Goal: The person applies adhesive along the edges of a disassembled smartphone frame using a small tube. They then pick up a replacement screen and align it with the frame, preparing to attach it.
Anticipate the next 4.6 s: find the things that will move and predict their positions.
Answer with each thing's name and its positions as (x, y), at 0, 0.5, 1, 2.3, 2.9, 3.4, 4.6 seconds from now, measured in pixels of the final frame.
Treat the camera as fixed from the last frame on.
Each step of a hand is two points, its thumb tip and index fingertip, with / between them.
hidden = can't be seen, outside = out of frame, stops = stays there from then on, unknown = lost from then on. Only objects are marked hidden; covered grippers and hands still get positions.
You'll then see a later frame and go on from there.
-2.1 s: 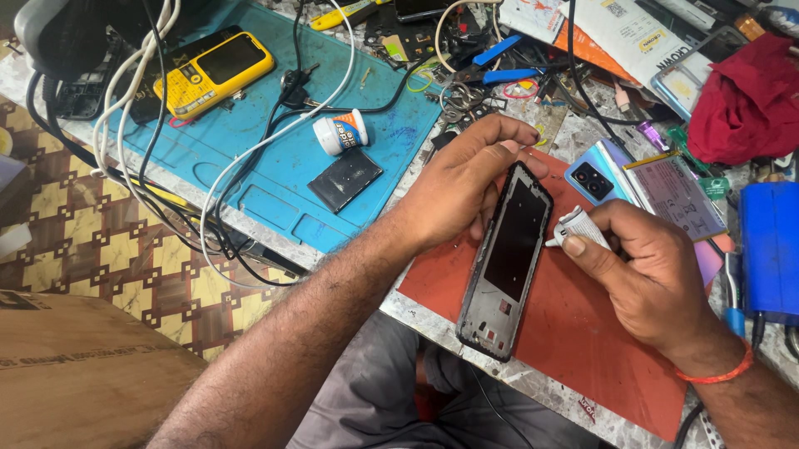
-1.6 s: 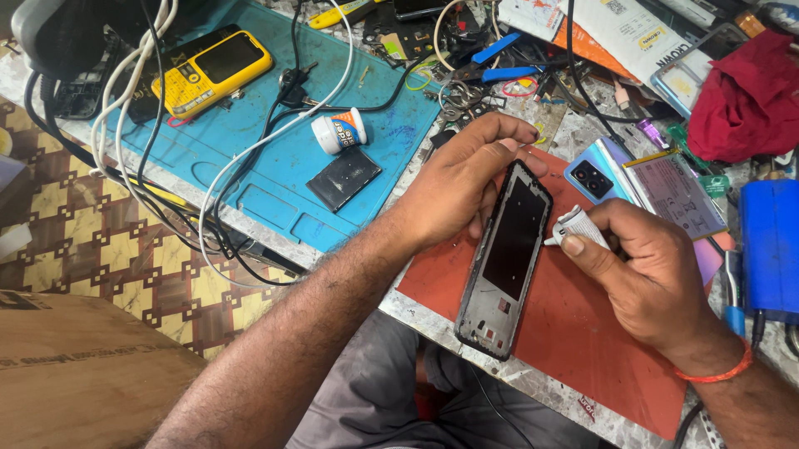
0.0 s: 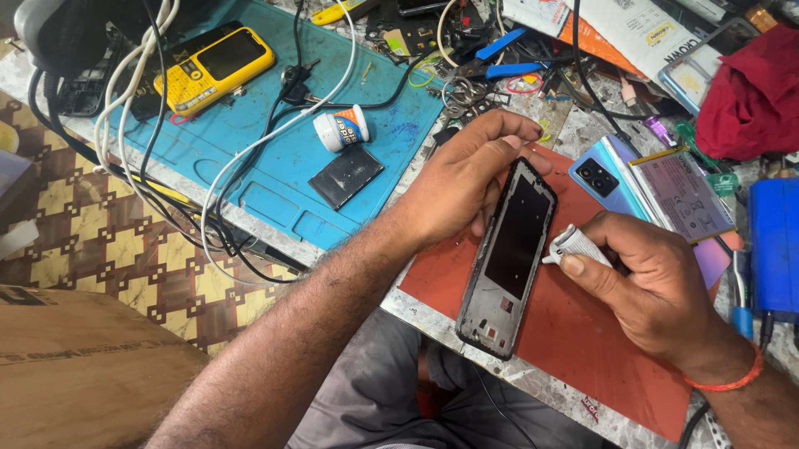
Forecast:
small white adhesive tube: (577, 248) (575, 250) (572, 262) (573, 269) (570, 284) (563, 300) (550, 325)
right hand: (565, 262)/(571, 264) (566, 266)/(570, 267) (563, 276)/(565, 278) (562, 285)/(565, 282) (560, 301)/(558, 289) (551, 316)/(548, 300) (540, 342)/(538, 328)

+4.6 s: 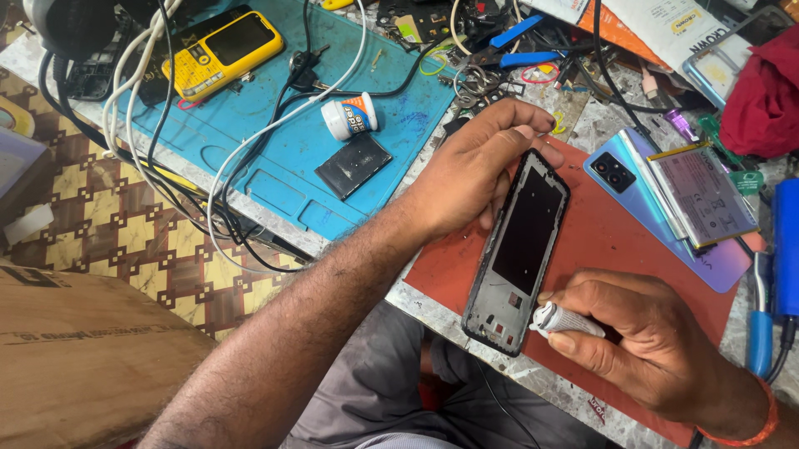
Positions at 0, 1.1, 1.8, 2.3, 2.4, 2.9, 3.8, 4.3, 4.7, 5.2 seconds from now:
black and silver smartphone frame: (516, 253) (514, 253) (513, 253) (507, 247) (506, 246) (511, 246) (536, 267) stops
small white adhesive tube: (566, 322) (555, 346) (718, 230) (737, 195) (746, 192) (755, 185) (690, 187) (658, 183) (645, 176) (647, 191)
left hand: (523, 131)/(544, 128) (522, 134)/(542, 129) (524, 135)/(544, 131) (516, 128)/(537, 138) (508, 127)/(530, 137) (527, 144)/(534, 167) (482, 266)/(473, 223) (387, 225)/(364, 181) (413, 235)/(408, 201) (509, 366)/(493, 187)
right hand: (554, 339)/(552, 325) (546, 367)/(533, 335) (766, 249)/(681, 244) (761, 219)/(725, 204) (763, 215)/(732, 206) (766, 208)/(744, 206) (699, 204)/(684, 194) (653, 196)/(642, 177) (629, 187)/(627, 166) (632, 200)/(631, 179)

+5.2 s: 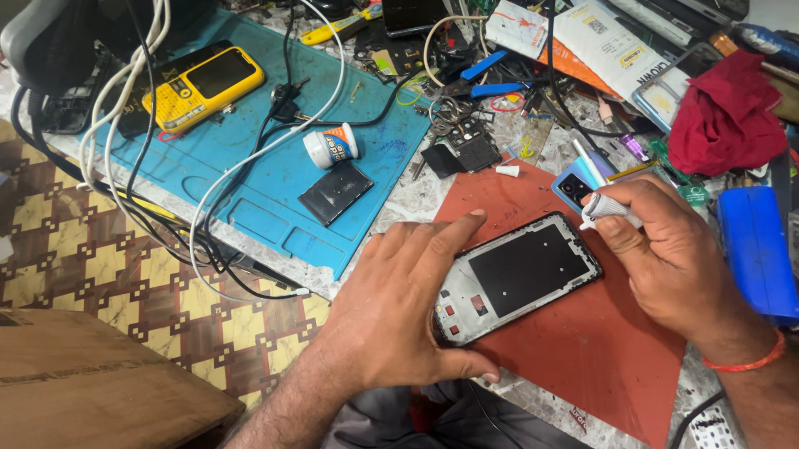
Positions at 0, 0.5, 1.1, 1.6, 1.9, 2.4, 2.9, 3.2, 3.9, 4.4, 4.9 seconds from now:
small white adhesive tube: (609, 210) (605, 212) (603, 210) (600, 206) (599, 204) (598, 203) (594, 198) (592, 197) (590, 195) (588, 195) (662, 164)
left hand: (493, 379)/(471, 211) (489, 373)/(473, 210) (486, 371)/(474, 212) (485, 370)/(475, 215) (484, 370)/(475, 215) (485, 368)/(475, 215) (487, 369)/(475, 215) (488, 368)/(474, 215) (489, 369)/(476, 215) (489, 384)/(479, 215) (439, 346)/(470, 228)
right hand: (597, 219)/(595, 199) (591, 221)/(592, 204) (587, 219)/(590, 201) (585, 214)/(588, 199) (583, 212)/(586, 199) (583, 212)/(585, 198) (578, 207)/(582, 193) (576, 207)/(581, 193) (574, 205)/(583, 191) (582, 202)/(584, 188) (675, 185)/(663, 170)

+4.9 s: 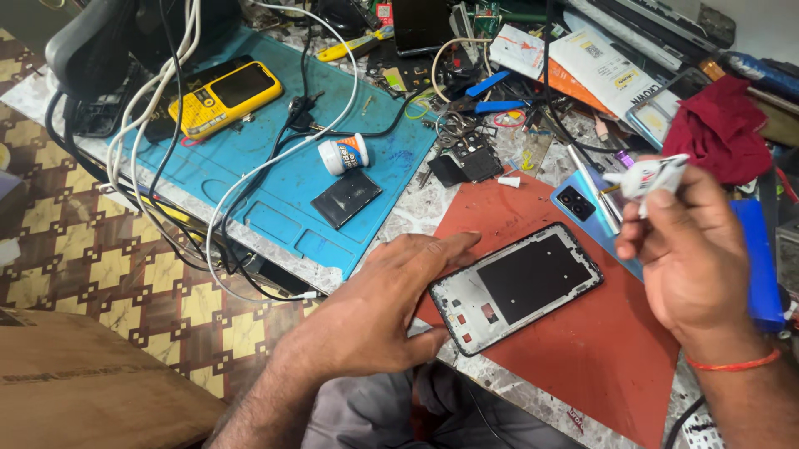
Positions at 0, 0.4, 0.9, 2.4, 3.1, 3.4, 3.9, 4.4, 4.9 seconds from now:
black and silver smartphone frame: (516, 288) (544, 302) (538, 300) (533, 298) stops
small white adhesive tube: (650, 177) (616, 191) (598, 215) (583, 220) (580, 226) (577, 228) (576, 231) (572, 236) (571, 236)
left hand: (439, 343)/(470, 231) (490, 373)/(489, 247) (482, 368)/(482, 239) stops
right hand: (663, 196)/(653, 183) (615, 206)/(620, 197) (592, 221)/(606, 217) (576, 226)/(595, 224) (574, 233)/(595, 228) (571, 237)/(592, 232) (571, 239)/(593, 232) stops

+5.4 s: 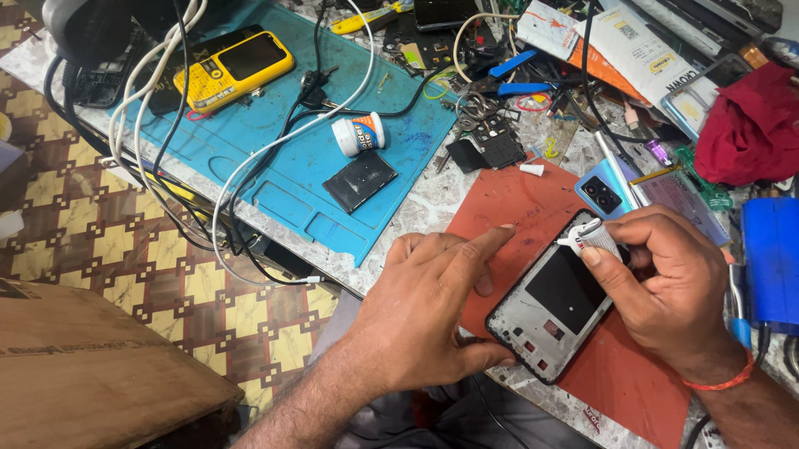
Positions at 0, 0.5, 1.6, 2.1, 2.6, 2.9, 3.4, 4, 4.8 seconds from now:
black and silver smartphone frame: (561, 296) (559, 296) (559, 296) (556, 294) (564, 290) (565, 279) stops
small white adhesive tube: (593, 238) (591, 245) (579, 262) (571, 267) (662, 199) (606, 236) (583, 251) (581, 253) (569, 264)
left hand: (500, 366)/(508, 228) (500, 366)/(507, 229) (499, 364)/(506, 228) (497, 364)/(504, 228) (498, 358)/(502, 224) (495, 340)/(502, 217) stops
right hand: (587, 250)/(606, 240) (584, 256)/(604, 245) (574, 274)/(589, 260) (571, 281)/(582, 265) (660, 221)/(660, 192) (595, 251)/(600, 222) (574, 261)/(582, 232) (571, 265)/(576, 240) (560, 274)/(564, 250)

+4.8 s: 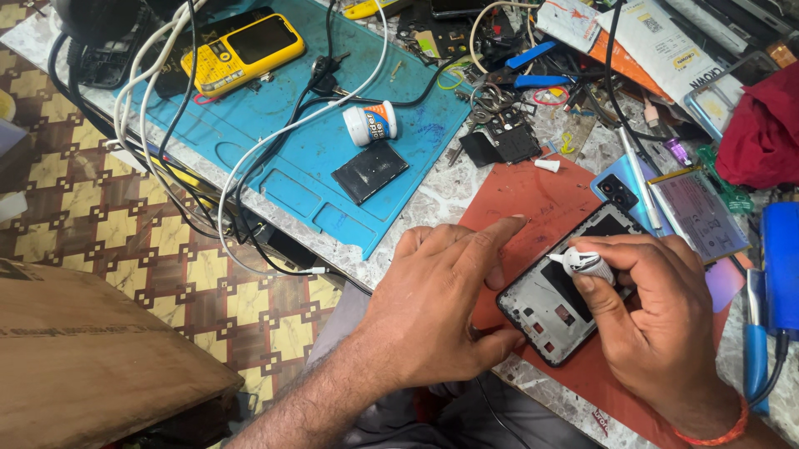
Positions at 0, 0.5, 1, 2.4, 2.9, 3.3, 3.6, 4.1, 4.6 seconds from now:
small white adhesive tube: (586, 264) (578, 272) (568, 280) (542, 302) (538, 306) (537, 306) (536, 308) (594, 281) (782, 147)
left hand: (507, 344)/(516, 217) (506, 343)/(516, 216) (509, 344)/(516, 218) (507, 346)/(514, 219) (505, 345)/(515, 220) (506, 344)/(515, 218) (504, 343)/(514, 218) (501, 347)/(510, 220) (515, 392)/(506, 228)
right hand: (575, 275)/(580, 249) (569, 284)/(574, 256) (559, 293)/(565, 264) (536, 316)/(539, 284) (532, 319)/(533, 290) (531, 320)/(530, 290) (531, 322)/(528, 290) (603, 296)/(597, 262) outside/(764, 148)

